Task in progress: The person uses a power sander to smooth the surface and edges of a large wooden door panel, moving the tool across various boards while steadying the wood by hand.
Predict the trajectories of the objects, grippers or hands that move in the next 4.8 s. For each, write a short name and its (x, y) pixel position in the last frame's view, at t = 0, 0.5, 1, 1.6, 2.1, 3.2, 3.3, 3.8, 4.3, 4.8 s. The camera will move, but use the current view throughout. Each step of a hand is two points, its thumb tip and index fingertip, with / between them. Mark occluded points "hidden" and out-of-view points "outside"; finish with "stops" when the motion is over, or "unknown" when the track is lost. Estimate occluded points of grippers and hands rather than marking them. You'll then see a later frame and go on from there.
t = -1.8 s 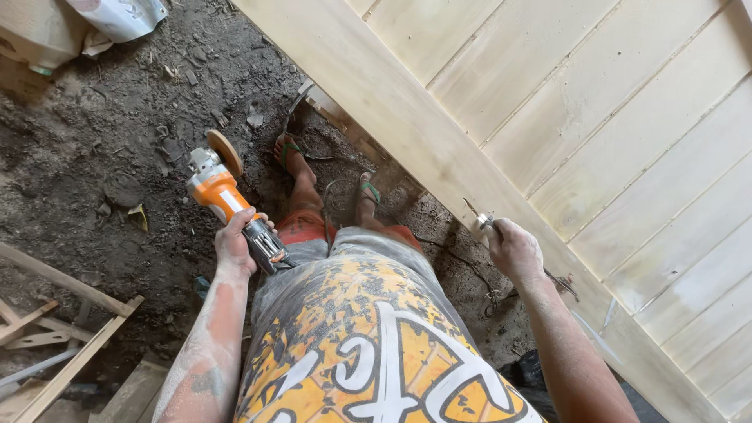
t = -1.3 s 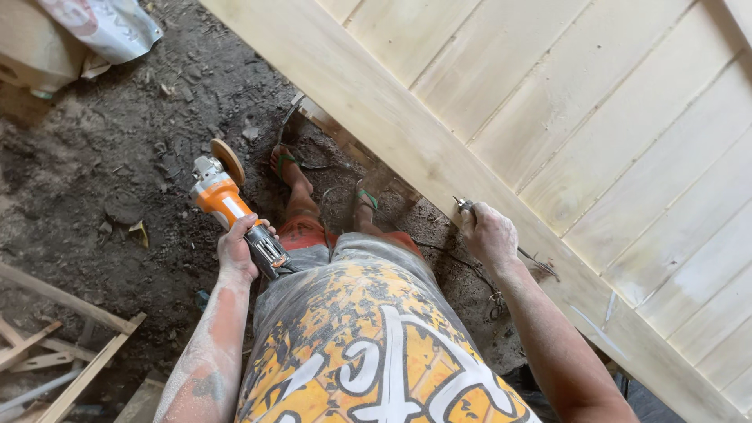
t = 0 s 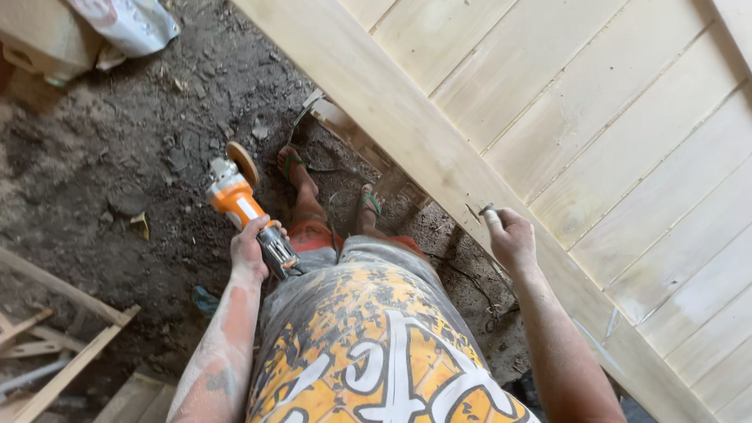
orange angle grinder with sanding disc: (246, 213) (239, 212) (234, 212) (234, 214) (229, 223) (259, 205) (252, 184) (353, 202) outside (594, 412)
power plug with cord: (486, 214) (475, 211) (475, 216) (479, 210) (480, 205) (496, 275) (493, 292) hidden hidden hidden
left hand: (264, 217)/(269, 219) (257, 218)/(261, 218) (252, 219)/(256, 219) (251, 220)/(255, 219) (245, 226)/(250, 224) (270, 184)/(280, 187) (266, 212)/(276, 216) (352, 247)/(353, 217) (475, 408)/(516, 404) (460, 273)/(444, 259)
right hand: (488, 214)/(487, 221) (477, 208)/(477, 224) (478, 213)/(476, 225) (483, 207)/(480, 225) (481, 199)/(483, 215) (496, 267)/(490, 274) (497, 297)/(497, 303) (420, 321)/(433, 298) outside/(552, 412) (586, 397)/(595, 388)

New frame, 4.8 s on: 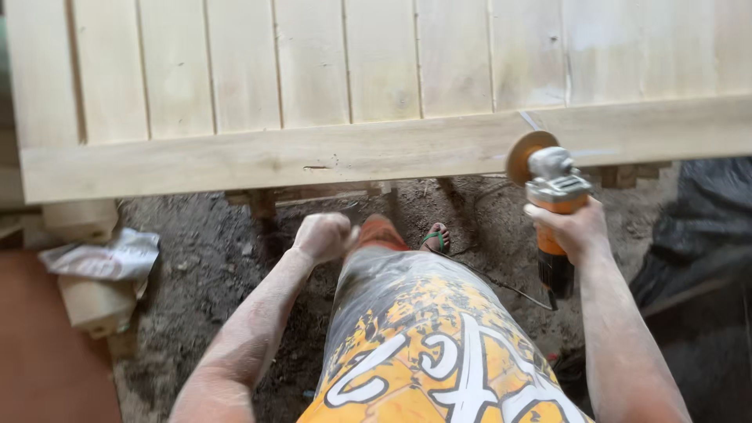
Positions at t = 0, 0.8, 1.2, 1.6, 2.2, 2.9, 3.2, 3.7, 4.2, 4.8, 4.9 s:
orange angle grinder with sanding disc: (555, 220) (605, 172) (426, 172) (595, 159) (612, 144) outside (709, 154) outside outside outside outside
left hand: (350, 229)/(337, 231) (305, 194)/(311, 177) (309, 187)/(305, 182) (337, 195)/(340, 192) (397, 152)/(361, 130) (556, 151)/(543, 120) (587, 146)/(576, 108) (654, 131)/(649, 91) (648, 121)/(634, 89) (654, 109)/(632, 84) (656, 106)/(633, 81)
right hand: (527, 216)/(541, 199) (585, 154)/(590, 155) (427, 193)/(439, 178) (568, 146)/(574, 144) (599, 161)/(610, 153) (738, 133)/(745, 132) (698, 169)/(703, 163) outside outside outside outside

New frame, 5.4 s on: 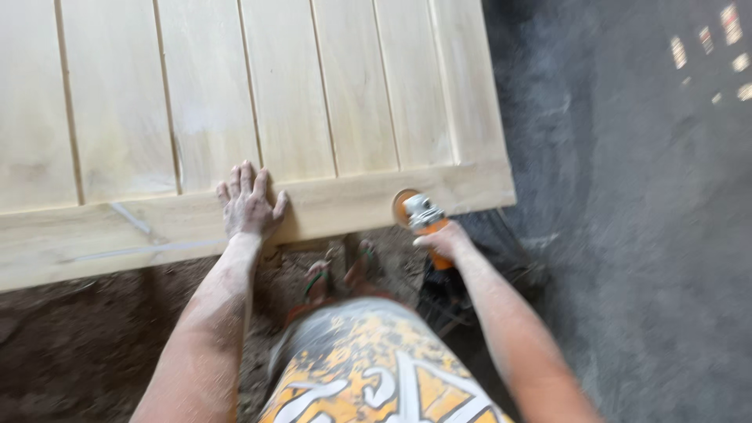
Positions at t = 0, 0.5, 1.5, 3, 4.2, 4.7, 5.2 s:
orange angle grinder with sanding disc: (430, 227) (510, 227) (470, 220) (505, 181) outside (528, 115) (528, 96)
left hand: (283, 193)/(263, 167) (281, 191)/(259, 165) (279, 189)/(259, 165) (277, 190)/(259, 167) (377, 175)/(347, 172) (376, 170)/(347, 168) (389, 172)/(361, 169)
right hand: (417, 243)/(427, 230) (496, 216)/(502, 214) (458, 233)/(464, 225) (495, 188)/(500, 183) (495, 3)/outside (530, 128)/(523, 118) (533, 111)/(523, 102)

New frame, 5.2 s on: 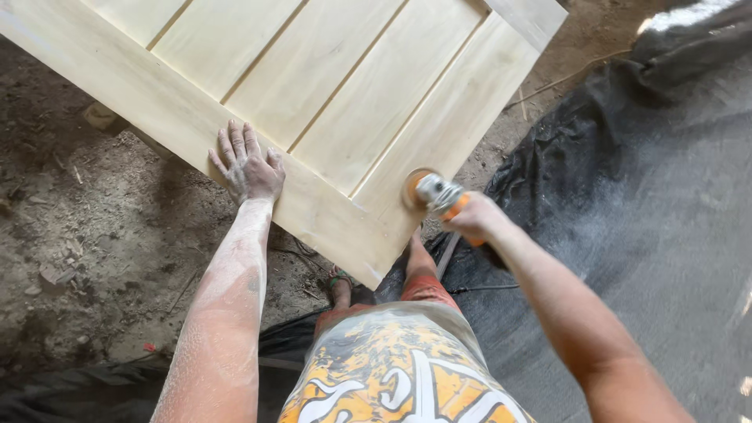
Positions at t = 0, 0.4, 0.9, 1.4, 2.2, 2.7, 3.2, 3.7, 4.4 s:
orange angle grinder with sanding disc: (452, 208) (545, 124) (558, 42) (449, 156) (503, 92) (567, 6) (467, 129) (433, 206) (559, 34)
left hand: (270, 154)/(245, 124) (270, 157)/(248, 131) (266, 152)/(248, 131) (268, 150)/(248, 128) (267, 149)/(247, 130) (273, 161)/(240, 153) (295, 167)/(250, 161) (333, 211)/(302, 194) (457, 154)/(429, 127)
right hand: (443, 225)/(447, 212) (532, 127)/(539, 120) (538, 40)/(545, 36) (441, 172)/(442, 158) (491, 106)/(497, 91) (547, 12)/(549, 4) (482, 150)/(477, 137) (454, 224)/(442, 203) (548, 45)/(548, 42)

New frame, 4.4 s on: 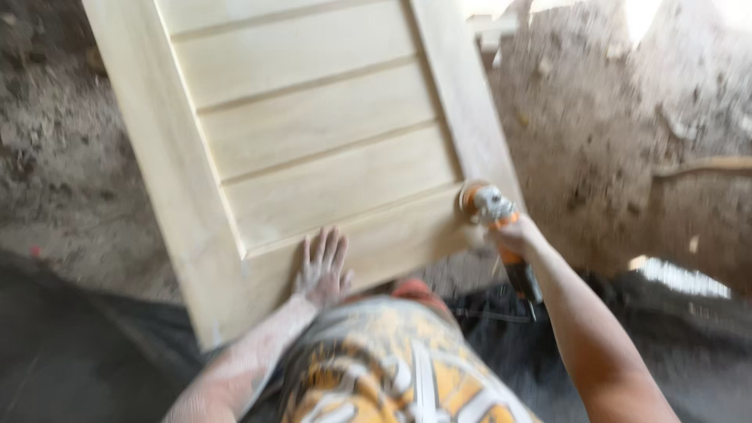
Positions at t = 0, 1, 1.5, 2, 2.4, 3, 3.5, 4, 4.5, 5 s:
orange angle grinder with sanding disc: (503, 230) (507, 171) (525, 173) (489, 28) (484, 57) (504, 98) outside outside (491, 73) outside
left hand: (353, 273)/(344, 235) (393, 231)/(377, 201) (415, 234)/(383, 212) (451, 209)/(398, 206) (462, 207)/(413, 202) (490, 217)/(435, 219) (482, 173)/(437, 205) (485, 171)/(436, 212) (485, 166)/(449, 211) (500, 132)/(481, 158)
right hand: (489, 234)/(493, 230) (502, 186)/(505, 180) (529, 191)/(527, 176) (475, 45)/(471, 43) (473, 76)/(464, 76) (514, 113)/(500, 103) outside outside (509, 82)/(487, 80) outside

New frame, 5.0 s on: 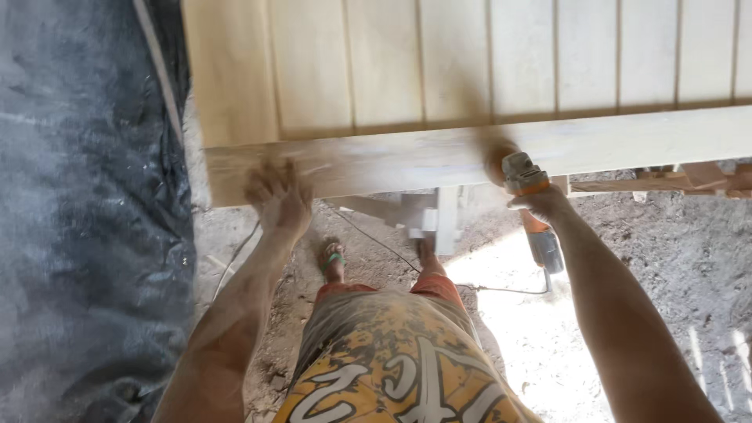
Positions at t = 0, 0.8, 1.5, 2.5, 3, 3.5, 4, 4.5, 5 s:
orange angle grinder with sanding disc: (531, 206) (638, 188) (574, 198) outside (639, 149) (609, 157) (749, 159) outside outside
left hand: (310, 186)/(287, 158) (435, 219)/(426, 172) (420, 205)/(397, 181) (474, 185)/(437, 165) (470, 185)/(443, 163) (473, 199)/(447, 164) (540, 188)/(502, 159) (606, 176)/(579, 146) (577, 169)/(564, 150)
right hand: (508, 207)/(522, 193) (618, 188)/(625, 179) (550, 209)/(551, 197) outside (625, 159)/(624, 141) (596, 173)/(597, 156) (732, 164)/(733, 150) outside outside

